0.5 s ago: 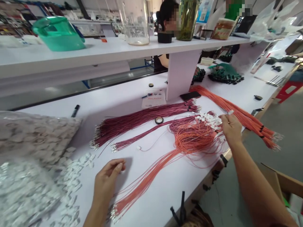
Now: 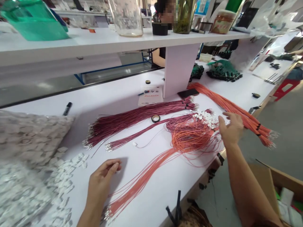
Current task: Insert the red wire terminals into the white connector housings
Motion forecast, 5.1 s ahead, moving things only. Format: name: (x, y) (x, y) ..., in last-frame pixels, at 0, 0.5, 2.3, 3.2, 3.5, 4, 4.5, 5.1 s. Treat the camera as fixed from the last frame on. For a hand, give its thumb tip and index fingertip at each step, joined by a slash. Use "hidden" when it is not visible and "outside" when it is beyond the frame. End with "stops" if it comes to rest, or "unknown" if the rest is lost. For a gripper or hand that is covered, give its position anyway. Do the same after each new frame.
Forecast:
white connector with one orange-red wire: (136, 144) hidden hidden (125, 163) (125, 167) (124, 165) (124, 162) (120, 163)
left hand: (117, 165)/(118, 163) (139, 150)/(142, 142) (123, 174)/(121, 165) (63, 221)/(70, 213) (63, 216)/(70, 208) (99, 187)/(100, 177) (123, 162)/(125, 161) (121, 163)/(124, 161)
right hand: (220, 116)/(220, 114) (167, 128)/(167, 127) (127, 169)/(126, 168) (132, 161)/(129, 166) (133, 163)/(130, 168) (130, 162)/(128, 165) (132, 157)/(131, 159) (124, 140)/(125, 142)

